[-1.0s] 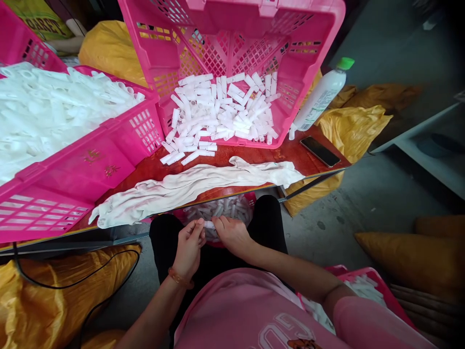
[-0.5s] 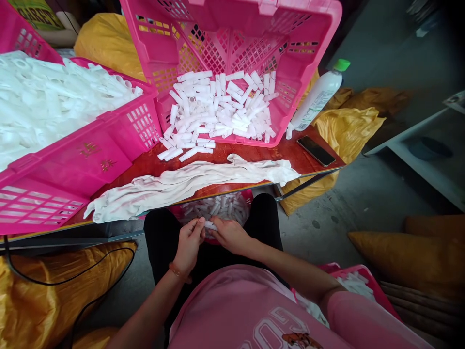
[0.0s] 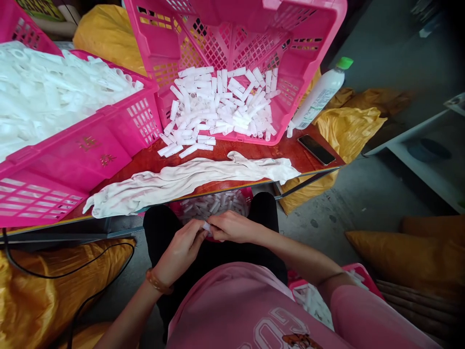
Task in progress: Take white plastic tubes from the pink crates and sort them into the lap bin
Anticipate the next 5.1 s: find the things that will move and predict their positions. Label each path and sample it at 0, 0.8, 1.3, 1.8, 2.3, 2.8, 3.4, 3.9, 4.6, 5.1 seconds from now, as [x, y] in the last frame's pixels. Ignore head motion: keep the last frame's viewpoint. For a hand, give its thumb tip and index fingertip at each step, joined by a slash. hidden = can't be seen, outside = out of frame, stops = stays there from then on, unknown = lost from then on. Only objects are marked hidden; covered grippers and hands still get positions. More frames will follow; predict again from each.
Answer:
white plastic tube: [207, 227] [209, 236] [214, 237] [213, 237] hidden hidden hidden hidden hidden hidden
white plastic tube: [188, 151] [188, 151] [188, 151] [188, 151] [188, 151] [197, 151] [213, 205] [210, 220] [206, 216] [203, 219]
left hand: [207, 232]/[210, 234] [201, 238]/[207, 244] [211, 246]/[211, 247] [207, 246]/[217, 236] [149, 202]/[157, 195] [35, 135]/[21, 138] [145, 193]/[152, 178] [202, 217]/[202, 218] [193, 210]/[198, 190] [193, 206]/[197, 188]
right hand: [211, 231]/[213, 233] [214, 245]/[210, 246] [214, 243]/[215, 245] [216, 238]/[217, 235] [194, 181]/[187, 179] [196, 158]/[192, 153] [214, 217]/[209, 217] [211, 223]/[205, 223] [205, 221]/[202, 221] [201, 222]/[200, 221]

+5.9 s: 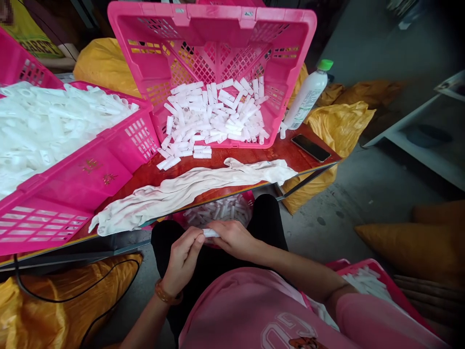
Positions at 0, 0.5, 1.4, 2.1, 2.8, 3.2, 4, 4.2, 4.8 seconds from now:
white plastic tube: [166, 162] [175, 170] [193, 187] [212, 222] [201, 215] hidden hidden hidden hidden
translucent white plastic tube: hidden hidden hidden [200, 222] [192, 216] hidden hidden hidden hidden
white plastic tube: hidden hidden hidden hidden hidden hidden [208, 160] [220, 182] [212, 220]
translucent white plastic tube: hidden hidden hidden hidden hidden hidden hidden outside [193, 222]
left hand: [203, 238]/[210, 239] [137, 214]/[140, 210] unknown
right hand: [210, 236]/[206, 234] [213, 229]/[206, 221] [203, 195]/[199, 196] [214, 225]/[207, 225] [209, 220]/[203, 214] [224, 231]/[218, 223] [209, 163]/[208, 159] [222, 175]/[219, 175] [206, 229]/[206, 230]

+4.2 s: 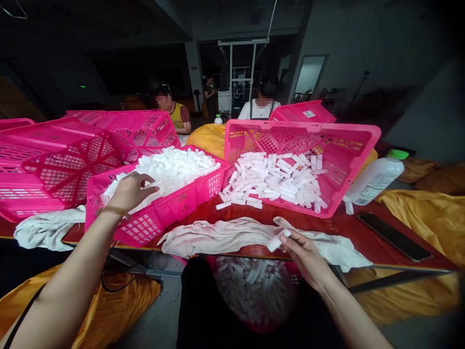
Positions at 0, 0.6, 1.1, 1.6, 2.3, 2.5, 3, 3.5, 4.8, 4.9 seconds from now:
white plastic tube: [277, 241] [263, 280] [258, 284] [253, 283] [251, 281] [254, 289] [261, 313] [257, 321] hidden hidden
translucent white plastic tube: [151, 185] [247, 273] [247, 273] [244, 274] [244, 277] [246, 283] [253, 298] [249, 301] hidden hidden
white plastic tube: [224, 206] [224, 206] [224, 206] [224, 206] [224, 206] [224, 206] [224, 206] [224, 206] [225, 208] [239, 215]
left hand: [167, 187]/[157, 188] [252, 274]/[255, 272] [241, 274]/[242, 269] [238, 276]/[244, 274] [249, 283]/[248, 295] [249, 284]/[248, 298] [252, 306]/[254, 310] [250, 305]/[250, 311] [154, 194]/[149, 194] [155, 194]/[150, 193]
right hand: [280, 235]/[275, 233] [257, 287]/[256, 289] [253, 295]/[250, 293] [252, 297]/[244, 296] [257, 292]/[251, 282] [256, 298]/[250, 290] [258, 306]/[259, 312] [256, 312]/[257, 316] [228, 212]/[227, 209] [234, 219]/[235, 214]

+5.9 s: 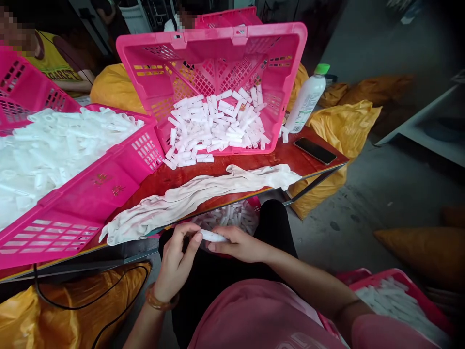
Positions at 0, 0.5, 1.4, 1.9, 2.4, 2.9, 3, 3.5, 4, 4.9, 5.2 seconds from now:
white plastic tube: [215, 237] [209, 235] [225, 225] [219, 237] hidden hidden hidden hidden hidden hidden hidden
white plastic tube: [205, 160] [205, 160] [205, 160] [205, 160] [213, 169] [225, 180] [230, 196] [223, 216] [214, 229] [220, 236] hidden
translucent white plastic tube: hidden hidden hidden hidden hidden hidden hidden [141, 211] [205, 230] hidden hidden
left hand: [199, 235]/[201, 223] [200, 236]/[202, 250] [210, 233]/[212, 223] [216, 249]/[220, 240] [103, 204]/[112, 195] [75, 172]/[66, 174] [74, 178]/[66, 175] [146, 204]/[144, 193] [205, 228]/[208, 221] [217, 251]/[221, 242] [172, 226]/[177, 218]
right hand: [210, 249]/[210, 248] [212, 239]/[210, 237] [224, 233]/[227, 235] [221, 242]/[222, 243] [202, 167]/[199, 163] [222, 183]/[217, 180] [230, 200]/[224, 195] [218, 224]/[214, 221] [214, 234]/[211, 231] [222, 240]/[220, 238] [221, 219]/[214, 212]

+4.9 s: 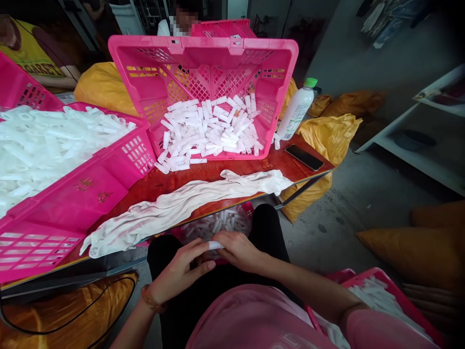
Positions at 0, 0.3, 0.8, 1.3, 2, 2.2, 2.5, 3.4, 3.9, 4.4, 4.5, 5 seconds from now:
white plastic tube: [198, 161] [198, 161] [207, 179] [222, 209] [210, 248] [214, 244] [216, 247] [204, 240] [211, 246] hidden hidden hidden
translucent white plastic tube: hidden hidden hidden [9, 192] [190, 241] [186, 246] [192, 253] [193, 239] [202, 243] hidden hidden hidden
left hand: [213, 262]/[217, 253] [167, 237]/[171, 229] [5, 188]/[14, 183] [17, 183]/[25, 189] [181, 235]/[192, 230] [191, 243]/[193, 232] [201, 252]/[198, 252] [192, 240]/[192, 253] [204, 244]/[208, 261] [178, 229]/[181, 220] [155, 222]/[159, 215] [50, 180]/[42, 177]
right hand: [218, 250]/[215, 248] [216, 228]/[209, 220] [200, 172]/[199, 170] [221, 202]/[215, 207] [206, 256]/[202, 253] [210, 254]/[211, 254] [210, 256]/[208, 253] [208, 246]/[205, 242] [213, 252]/[211, 253] [224, 242]/[216, 230] [215, 208]/[208, 202] [217, 165]/[212, 163]

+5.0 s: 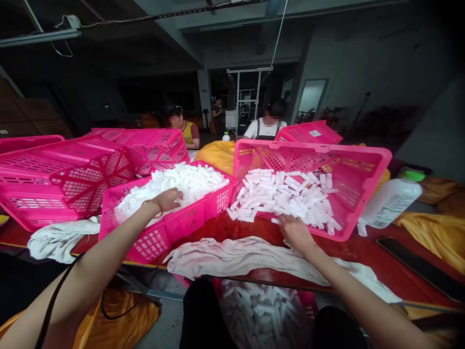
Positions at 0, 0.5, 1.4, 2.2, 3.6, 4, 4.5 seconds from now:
white plastic tube: [277, 221] [272, 287] [267, 309] hidden hidden hidden hidden
translucent white plastic tube: hidden [237, 256] [257, 303] hidden hidden hidden hidden
white plastic tube: hidden hidden hidden hidden [263, 296] [265, 295] [268, 313]
left hand: [183, 201]/[180, 198] [233, 256]/[232, 248] [262, 306]/[259, 330] [178, 229]/[178, 227] [258, 287]/[259, 288] [258, 296]/[259, 303] [254, 302]/[256, 294]
right hand: [284, 226]/[279, 221] [268, 296]/[269, 299] [272, 316]/[264, 303] [238, 242]/[233, 237] [265, 303]/[259, 298] [269, 305]/[262, 294] [276, 331]/[270, 316]

